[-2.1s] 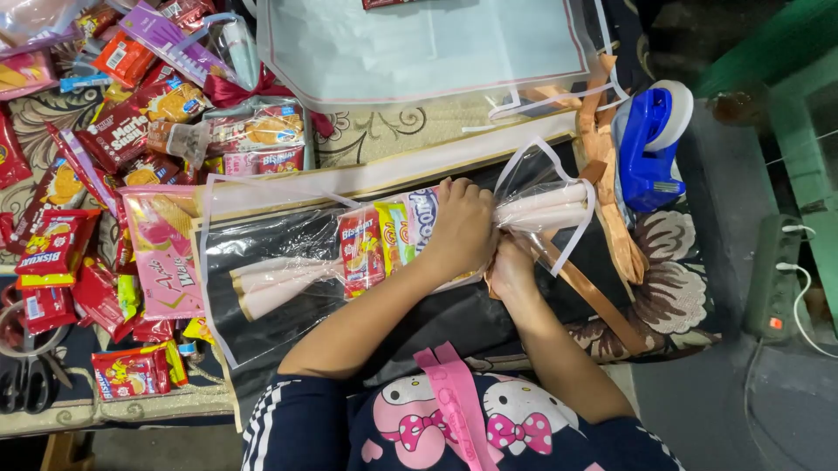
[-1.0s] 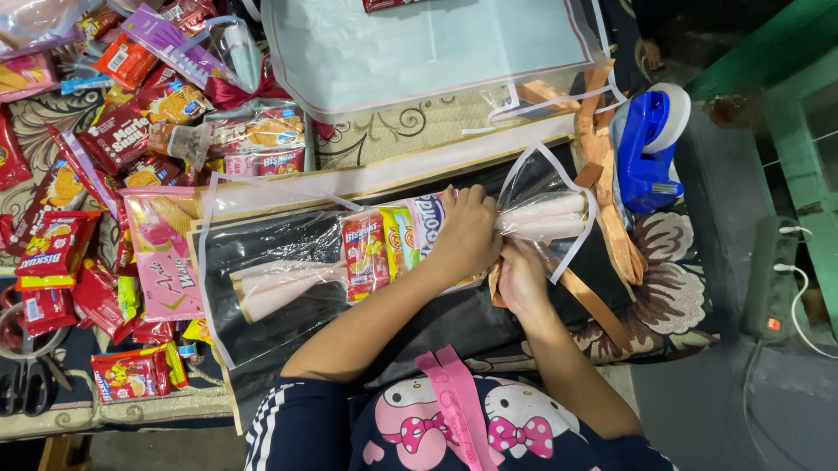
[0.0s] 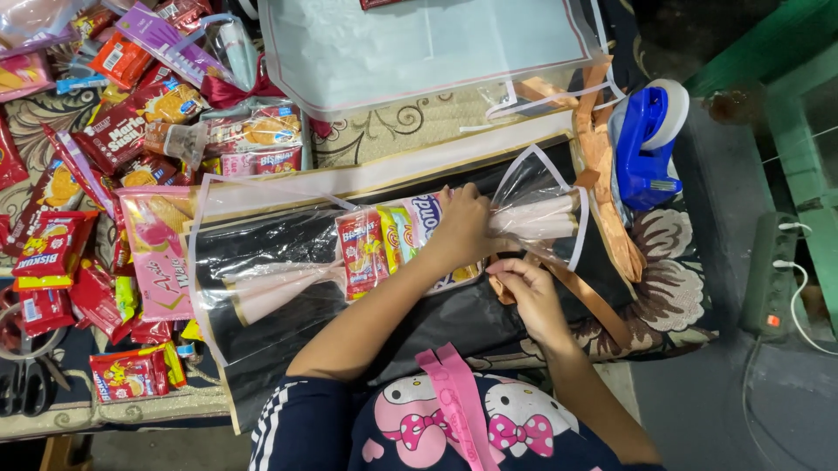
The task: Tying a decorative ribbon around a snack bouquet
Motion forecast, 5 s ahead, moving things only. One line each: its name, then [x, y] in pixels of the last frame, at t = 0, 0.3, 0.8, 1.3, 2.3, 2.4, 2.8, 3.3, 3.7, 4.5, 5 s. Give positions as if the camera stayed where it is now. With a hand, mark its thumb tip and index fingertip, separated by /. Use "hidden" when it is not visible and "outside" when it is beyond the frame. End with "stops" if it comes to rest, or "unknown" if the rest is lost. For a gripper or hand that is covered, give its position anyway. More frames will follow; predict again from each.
orange satin ribbon: [555, 267] [553, 262] [536, 250] [514, 197] [506, 220] [507, 213] [495, 217] [506, 209] [494, 228] [502, 212] [503, 227]
left hand: [513, 251]/[491, 214] [502, 193]/[487, 218] [491, 207]/[487, 204] [483, 185]/[482, 189] [499, 231]/[511, 234] [517, 250]/[521, 243] [515, 223]/[489, 220] [505, 200]/[476, 222] [514, 219]/[516, 216] [501, 208]/[500, 198] [483, 209]/[482, 221]
right hand: [503, 272]/[489, 265] [498, 286]/[486, 271] [476, 281]/[484, 281] [476, 278]/[475, 284] [532, 206]/[521, 184] [530, 192]/[520, 165] [505, 219]/[505, 219] [555, 193]/[544, 205] [471, 274]/[478, 273] [518, 215]/[524, 201] [561, 228]/[557, 262]

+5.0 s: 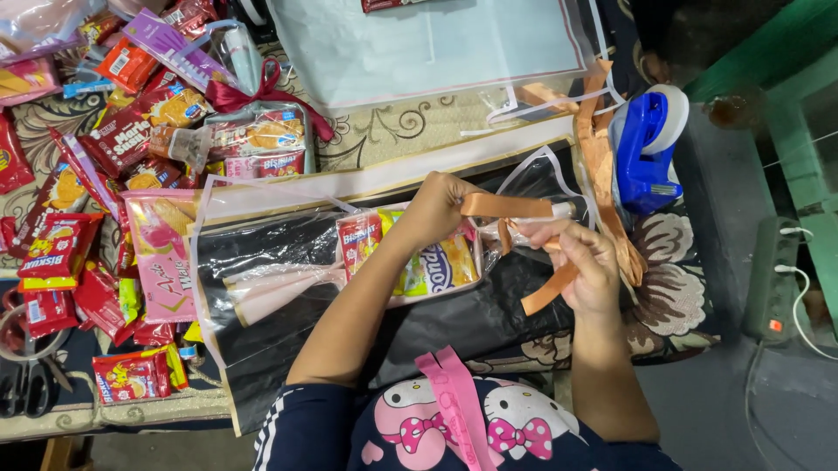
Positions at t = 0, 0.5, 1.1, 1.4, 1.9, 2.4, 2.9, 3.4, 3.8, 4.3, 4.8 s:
orange satin ribbon: [504, 229] [491, 228] [494, 232] [494, 232] [493, 232] [494, 235] [491, 236] [490, 236] [492, 238] [497, 246] [493, 256]
left hand: [485, 211]/[484, 223] [440, 149]/[458, 156] [483, 236]/[486, 222] [483, 231]/[484, 220] [480, 203]/[475, 204] [498, 194]/[492, 198] [489, 212]/[487, 198] [487, 205]/[488, 206] [498, 205]/[494, 207] [518, 216]/[487, 215] [502, 245]/[501, 197]
right hand: [562, 229]/[558, 263] [520, 277]/[522, 274] [498, 272]/[504, 254] [497, 262]/[505, 258] [498, 258]/[496, 268] [503, 258]/[503, 253] [511, 256]/[505, 254] [499, 259]/[495, 253] [499, 261]/[501, 252] [529, 233]/[539, 233] [543, 184]/[538, 174]

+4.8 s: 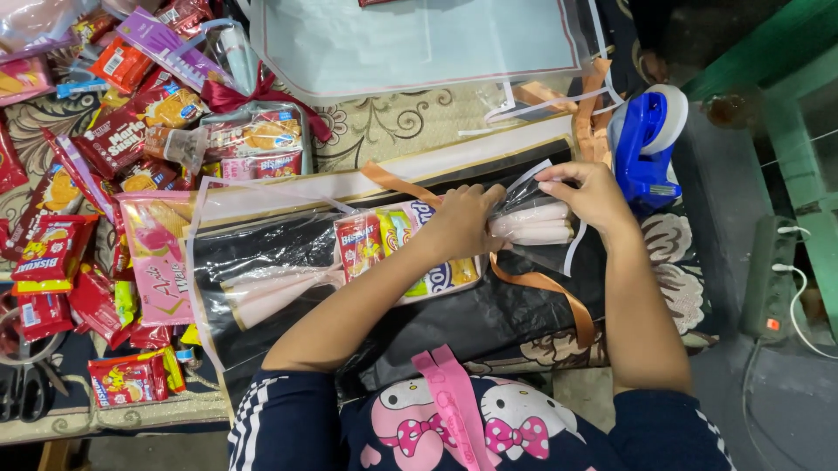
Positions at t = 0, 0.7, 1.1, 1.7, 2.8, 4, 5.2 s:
orange satin ribbon: [494, 259] [494, 259] [494, 259] [494, 259] [493, 243] [486, 230] [489, 240]
left hand: [501, 246]/[501, 198] [500, 244]/[487, 207] [500, 246]/[481, 204] [500, 247]/[482, 205] [516, 225]/[479, 217] [477, 200]/[480, 201] [479, 181]/[476, 166]
right hand: [543, 186]/[538, 175] [550, 196]/[546, 192] [549, 188]/[545, 188] [591, 197]/[598, 190] [507, 267]/[511, 259] [500, 257]/[490, 250] [491, 301]/[494, 293]

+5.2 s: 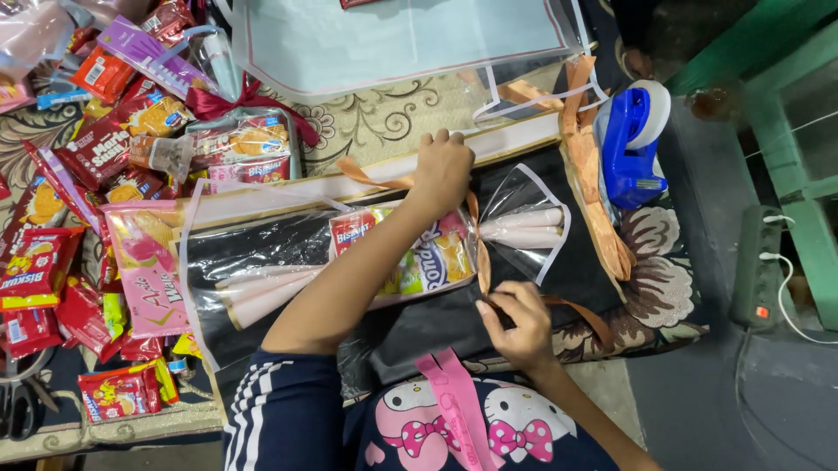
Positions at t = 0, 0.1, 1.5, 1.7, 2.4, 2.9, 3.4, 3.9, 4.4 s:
left hand: [468, 180]/[465, 165] [477, 187]/[480, 177] [484, 247]/[477, 229] [482, 243]/[475, 230] [487, 244]/[476, 229] [485, 242]/[476, 224] stops
right hand: [483, 299]/[486, 291] [517, 263]/[525, 261] [522, 199]/[520, 186] [527, 200]/[523, 187] [526, 191]/[524, 179] [530, 191]/[538, 178] [534, 197]/[519, 188] [523, 199]/[518, 184] [535, 201]/[532, 195]

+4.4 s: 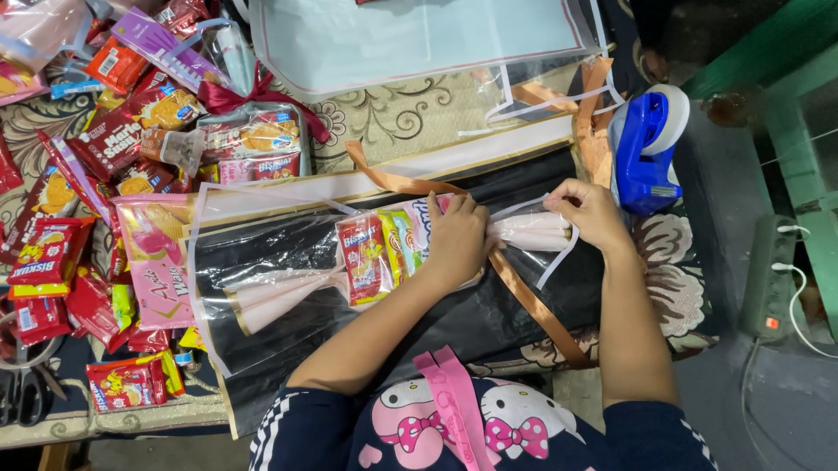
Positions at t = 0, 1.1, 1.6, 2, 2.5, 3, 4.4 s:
orange satin ribbon: [496, 256] [496, 256] [496, 256] [488, 242] [489, 237] [487, 235] [487, 242]
left hand: [497, 245]/[482, 220] [491, 241]/[479, 221] [485, 211]/[478, 209] [479, 208]/[484, 208] [479, 213]/[472, 205] [488, 198]/[482, 196] [466, 211]/[466, 222]
right hand: [547, 202]/[544, 197] [548, 249]/[576, 196] [560, 234]/[584, 224] [485, 273]/[499, 238] [496, 257]/[500, 247] [485, 256]/[490, 264] [486, 284]/[483, 279]

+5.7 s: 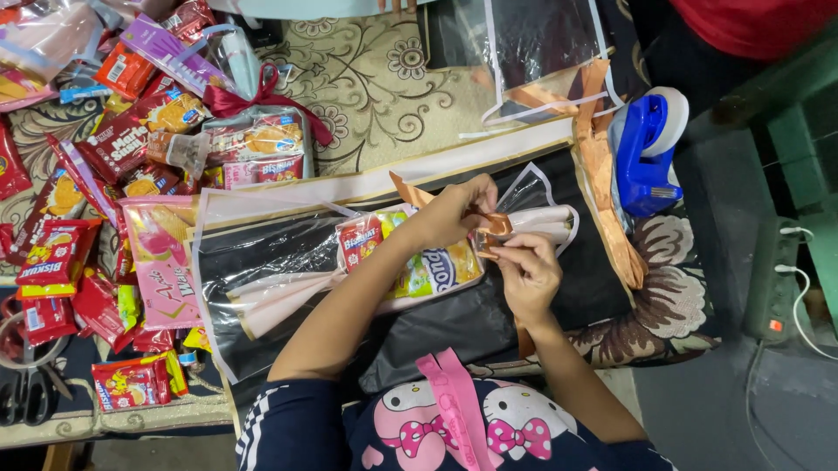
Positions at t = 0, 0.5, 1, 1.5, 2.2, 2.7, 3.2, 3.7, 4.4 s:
left hand: [485, 222]/[493, 208] [472, 232]/[496, 204] [478, 227]/[502, 195] [487, 230]/[474, 231] [488, 233]/[485, 232] [487, 230]/[484, 228] [487, 228]/[486, 226] stops
right hand: [493, 248]/[496, 250] [505, 231]/[523, 234] [489, 243]/[490, 229] [496, 243]/[488, 231] [482, 257]/[489, 230] [492, 257]/[503, 247] [494, 247]/[494, 246] [496, 257]/[508, 254] [497, 247]/[493, 249]

